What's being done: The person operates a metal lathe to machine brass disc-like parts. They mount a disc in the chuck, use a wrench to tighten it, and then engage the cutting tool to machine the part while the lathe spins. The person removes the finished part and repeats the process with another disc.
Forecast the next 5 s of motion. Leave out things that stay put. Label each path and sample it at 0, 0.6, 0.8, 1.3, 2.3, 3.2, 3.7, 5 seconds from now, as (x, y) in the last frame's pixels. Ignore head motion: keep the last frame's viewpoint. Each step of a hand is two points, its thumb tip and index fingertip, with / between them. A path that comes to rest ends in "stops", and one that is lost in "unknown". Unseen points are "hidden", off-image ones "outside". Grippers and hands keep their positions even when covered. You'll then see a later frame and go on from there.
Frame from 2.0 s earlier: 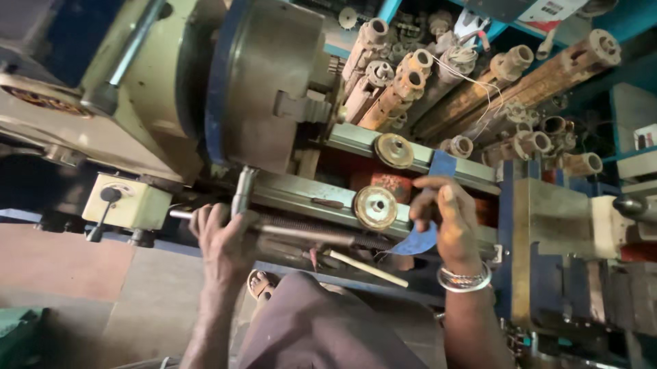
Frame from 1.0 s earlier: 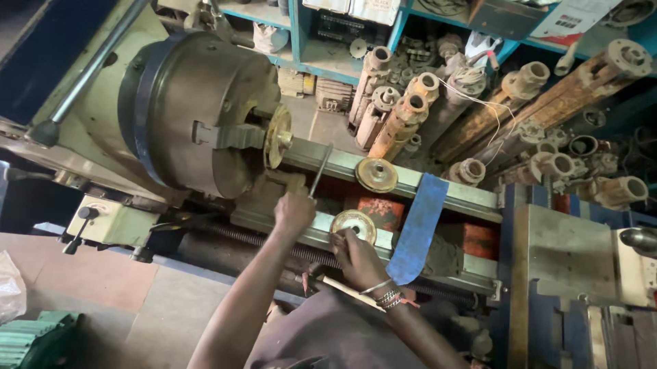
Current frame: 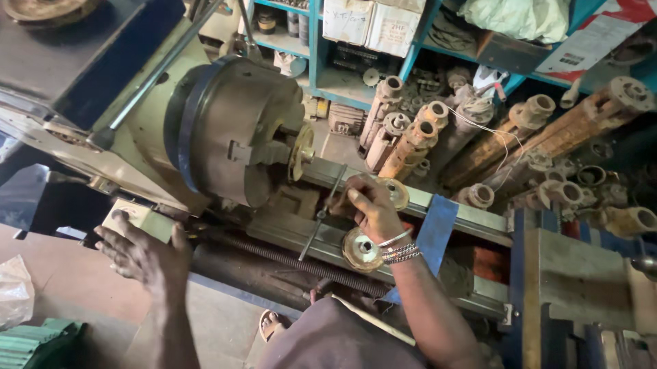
small brown emery paper roll: (347, 189) (341, 243) (328, 228) (319, 156) stops
left hand: (180, 230)/(125, 221) (331, 243)/(333, 235) (304, 232)/(305, 223) (39, 35)/(23, 18) (32, 22)/(44, 29) (50, 42)/(59, 50) (58, 45)/(52, 38) (67, 49)/(58, 34)
right hand: (351, 194)/(348, 195) (344, 249)/(340, 246) (337, 227)/(333, 237) (331, 167)/(326, 161) (329, 167)/(325, 161) (327, 167)/(327, 164) (330, 164)/(323, 154) (327, 171)/(326, 166)

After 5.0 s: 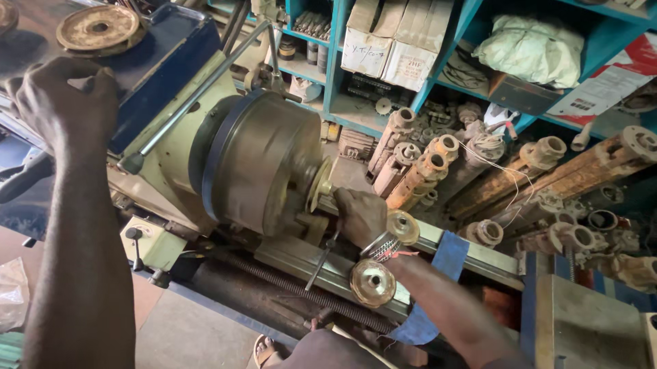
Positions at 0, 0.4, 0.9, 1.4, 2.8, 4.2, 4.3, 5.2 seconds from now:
right hand: (341, 205)/(340, 201) (343, 202)/(340, 196) (345, 193)/(345, 188) (343, 196)/(346, 196) (342, 201)/(343, 199) (344, 203)/(344, 201) stops

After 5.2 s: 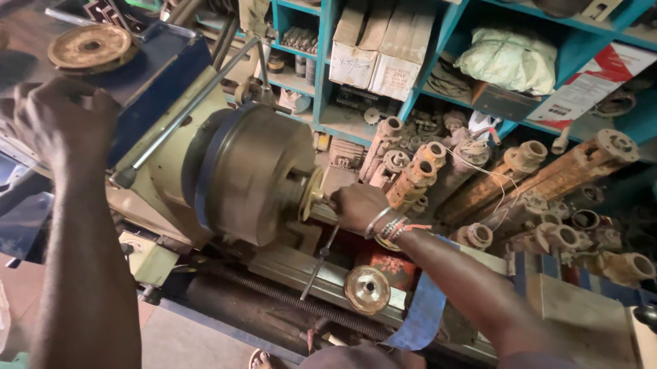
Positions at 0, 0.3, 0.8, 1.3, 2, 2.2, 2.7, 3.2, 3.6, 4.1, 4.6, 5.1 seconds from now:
right hand: (339, 213)/(341, 209) (340, 213)/(340, 207) (334, 198)/(336, 203) (327, 198)/(335, 207) (338, 202)/(344, 202) (338, 206)/(340, 203) (338, 212)/(338, 205) (338, 209)/(339, 205) (343, 210)/(343, 206) (346, 213)/(340, 206) (343, 209)/(337, 201) (341, 209)/(338, 201)

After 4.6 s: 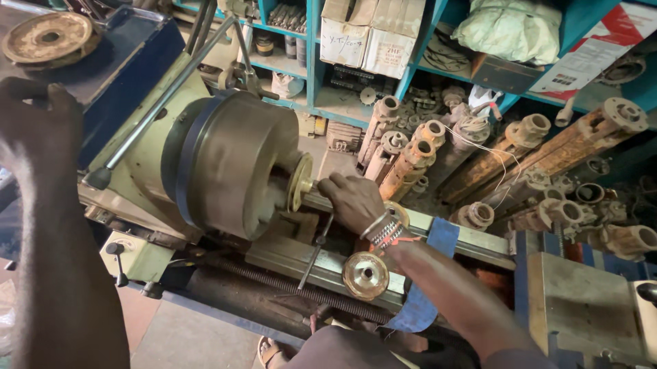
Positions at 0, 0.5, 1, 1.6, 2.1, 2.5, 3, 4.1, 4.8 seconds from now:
small brown emery paper roll: (315, 187) (314, 183) (318, 189) (316, 186) (319, 185) (319, 185) (334, 197) (316, 185) (316, 187)
right hand: (331, 196)/(324, 188) (329, 196)/(326, 188) (318, 189)/(325, 197) (316, 186)/(322, 189) (323, 188)/(330, 191) (327, 189)/(335, 188) (338, 198)/(338, 199) (318, 189)/(322, 188) (316, 189)/(320, 193)

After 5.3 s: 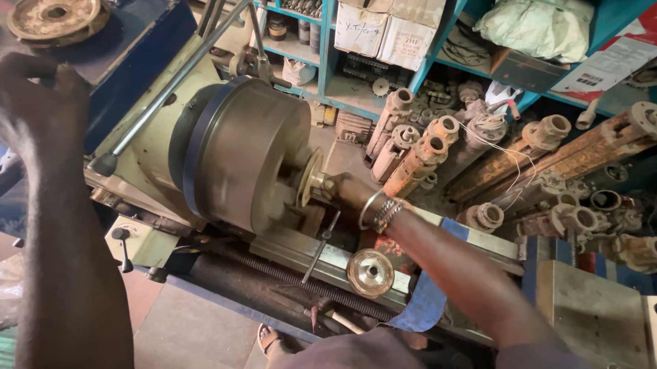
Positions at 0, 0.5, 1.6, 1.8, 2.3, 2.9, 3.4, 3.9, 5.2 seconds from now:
left hand: (62, 84)/(55, 75) (61, 85)/(49, 78) (56, 88)/(52, 79) (58, 84)/(50, 77) (62, 88)/(58, 82) (59, 85)/(58, 75) (49, 71)/(51, 76) (56, 83)/(49, 78) (55, 85)/(51, 78)
right hand: (323, 185)/(326, 195) (323, 181)/(323, 186) (323, 192)/(314, 190) (327, 193)/(318, 191) (329, 191)/(320, 192) (327, 194)/(326, 201) (340, 190)/(339, 184) (327, 188)/(327, 184) (326, 188)/(325, 188)

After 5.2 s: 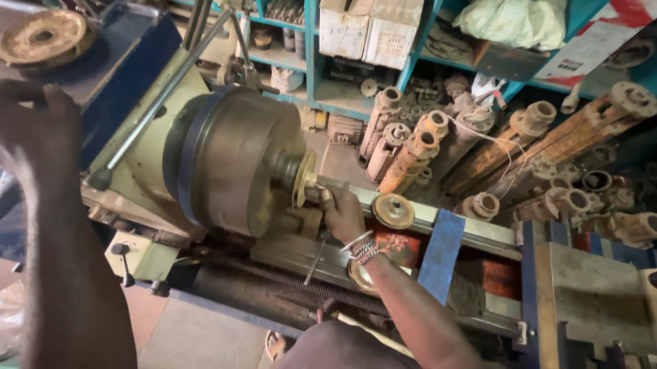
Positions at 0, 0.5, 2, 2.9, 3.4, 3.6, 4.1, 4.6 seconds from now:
small brown emery paper roll: (319, 191) (317, 193) (319, 186) (322, 173) (330, 179) (336, 177) hidden hidden
left hand: (52, 112)/(49, 105) (54, 110)/(49, 106) (49, 99)/(51, 105) (59, 123)/(60, 110) (69, 127)/(71, 119) (66, 130)/(71, 118) (73, 134)/(78, 126) (75, 128)/(85, 125)
right hand: (324, 192)/(323, 193) (318, 203)/(319, 202) (331, 189)/(322, 192) (322, 176)/(321, 177) (325, 171)/(330, 180) (326, 171)/(332, 179) (331, 174)/(336, 177) (331, 174)/(341, 170)

